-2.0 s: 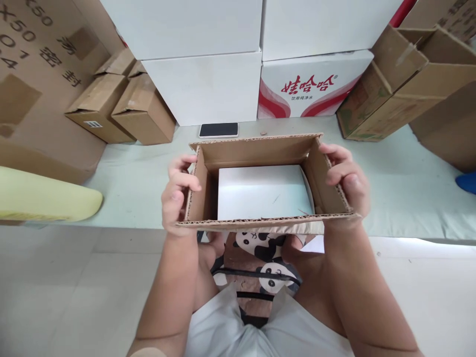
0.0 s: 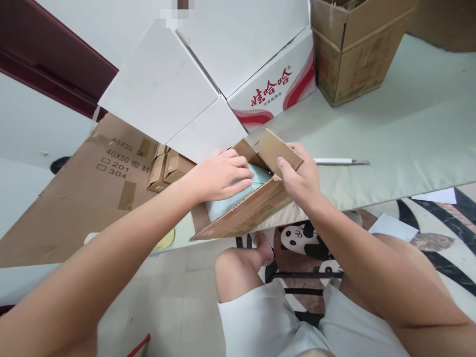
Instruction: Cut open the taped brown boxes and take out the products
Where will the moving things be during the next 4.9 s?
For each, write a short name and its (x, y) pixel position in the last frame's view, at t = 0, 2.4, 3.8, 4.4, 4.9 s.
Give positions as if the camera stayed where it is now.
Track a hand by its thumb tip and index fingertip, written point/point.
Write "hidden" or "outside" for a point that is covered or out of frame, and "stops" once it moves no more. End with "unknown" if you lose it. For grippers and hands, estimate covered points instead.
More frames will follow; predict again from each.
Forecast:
brown cardboard box with green print: (249, 198) (280, 144) stops
white and light blue product box: (237, 194) (236, 230) (198, 173) (200, 172) (475, 163)
left hand: (251, 183)/(250, 181) (197, 233)/(205, 210) (177, 184)/(194, 185) (172, 203)/(189, 194) (223, 202)/(232, 202)
right hand: (279, 158)/(277, 153) (238, 218)/(238, 203) (205, 175)/(213, 172) (217, 200)/(221, 185) outside

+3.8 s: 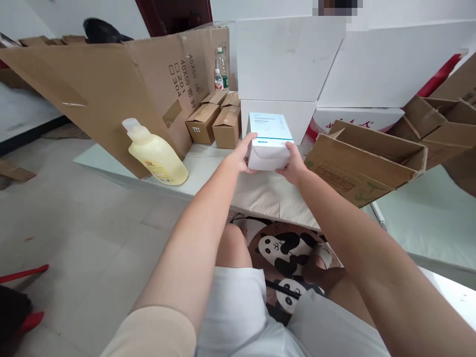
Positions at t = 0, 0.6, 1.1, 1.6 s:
white and light blue product box: (269, 141) (289, 141) outside (427, 187)
left hand: (258, 136)/(259, 148) (249, 147)/(259, 151) (273, 177)/(282, 182) (286, 171)/(293, 176)
right hand: (285, 146)/(281, 149) (306, 168)/(296, 161) outside (427, 197)/(457, 190)

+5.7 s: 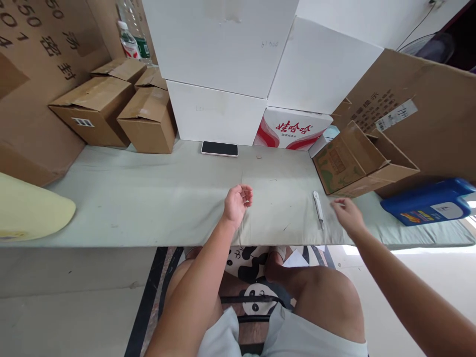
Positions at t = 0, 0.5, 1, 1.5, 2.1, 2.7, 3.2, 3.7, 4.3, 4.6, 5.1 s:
brown cardboard box with green print: (358, 164) (358, 164) (349, 156) (342, 150) stops
white utility knife: (318, 207) (315, 208) (316, 208) (316, 208) (271, 198) (279, 189) (278, 187) (279, 185) (337, 170) (377, 171) (322, 183)
small taped brown cardboard box: (148, 121) (148, 121) (148, 121) (148, 121) (148, 121) (148, 121) (154, 127) (155, 135) (232, 184) (281, 200) (282, 203)
left hand: (241, 185)/(249, 190) (240, 185)/(247, 191) (241, 183)/(249, 190) (241, 185)/(249, 190) (237, 186)/(246, 192) (210, 183)/(207, 189) (167, 133)/(146, 118) (161, 146)/(142, 128) (224, 211)/(215, 187) (268, 227)/(266, 196) (263, 209)/(259, 198)

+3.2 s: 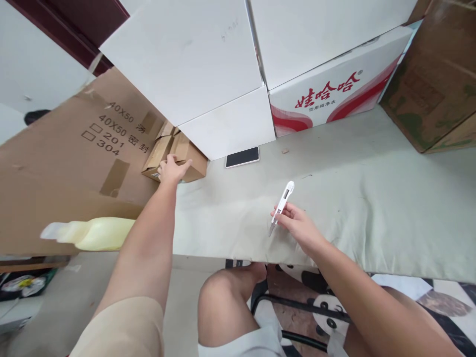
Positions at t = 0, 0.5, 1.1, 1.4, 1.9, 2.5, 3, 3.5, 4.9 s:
white utility knife: (283, 203) (283, 201) (362, 176) (433, 196) (293, 226) (299, 234) (360, 223) (442, 197) (359, 217)
small taped brown cardboard box: (188, 159) (188, 166) (250, 195) (307, 210) (303, 217) (306, 220) (313, 215) (312, 208) (291, 211)
left hand: (192, 163)/(177, 158) (189, 177)/(174, 169) (237, 231)/(220, 210) (282, 251)/(270, 215) (268, 232)/(267, 216) (267, 237)/(265, 221) (265, 232)/(264, 216) (258, 221)/(257, 206) (241, 225)/(238, 209)
right hand: (269, 214)/(272, 211) (269, 210)/(273, 208) (317, 182)/(324, 172) (359, 189)/(379, 183) (289, 219)/(294, 219) (296, 225)/(301, 225) (361, 214)/(363, 218) (427, 189)/(433, 193) (336, 201)/(339, 205)

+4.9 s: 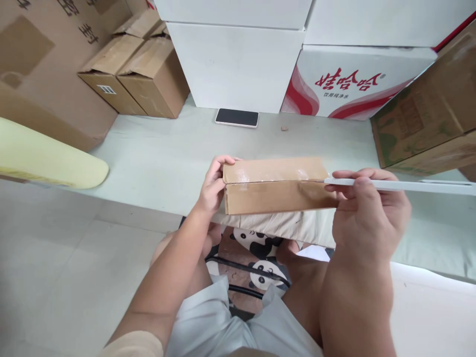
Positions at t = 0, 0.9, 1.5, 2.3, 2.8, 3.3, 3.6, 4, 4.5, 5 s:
white utility knife: (398, 185) (394, 182) (392, 180) (387, 176) (385, 175) (383, 176) (389, 178) (393, 178) (393, 177) (410, 181)
right hand: (358, 174)/(352, 180) (354, 172)/(352, 175) (354, 172)/(347, 176) (339, 172)/(335, 174) (342, 171)/(333, 175) (356, 169)/(344, 174) (362, 171)/(351, 177) (346, 173)/(340, 177) (369, 170)/(353, 174) (378, 171)/(364, 177)

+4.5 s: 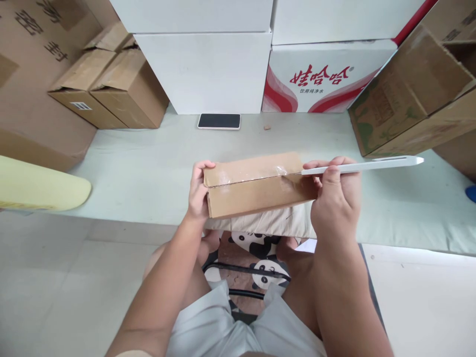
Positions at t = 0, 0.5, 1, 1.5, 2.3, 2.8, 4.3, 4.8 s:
white utility knife: (361, 166) (376, 168) (373, 168) (365, 168) (389, 179) (320, 176) hidden (335, 205)
small taped brown cardboard box: (257, 184) (258, 185) (258, 184) (258, 184) (258, 186) (257, 190) (258, 197) (262, 200)
left hand: (215, 181)/(210, 170) (213, 183)/(211, 170) (214, 183)/(211, 170) (213, 184)/(211, 170) (212, 182)/(211, 169) (201, 164)/(212, 168) (180, 168)/(190, 176) (291, 179)/(262, 175)
right hand: (338, 162)/(328, 167) (346, 161)/(337, 168) (344, 162)/(334, 169) (329, 166)/(327, 168) (360, 169)/(357, 174) (313, 188)/(309, 192) (334, 209)/(308, 201) (285, 235)/(301, 157)

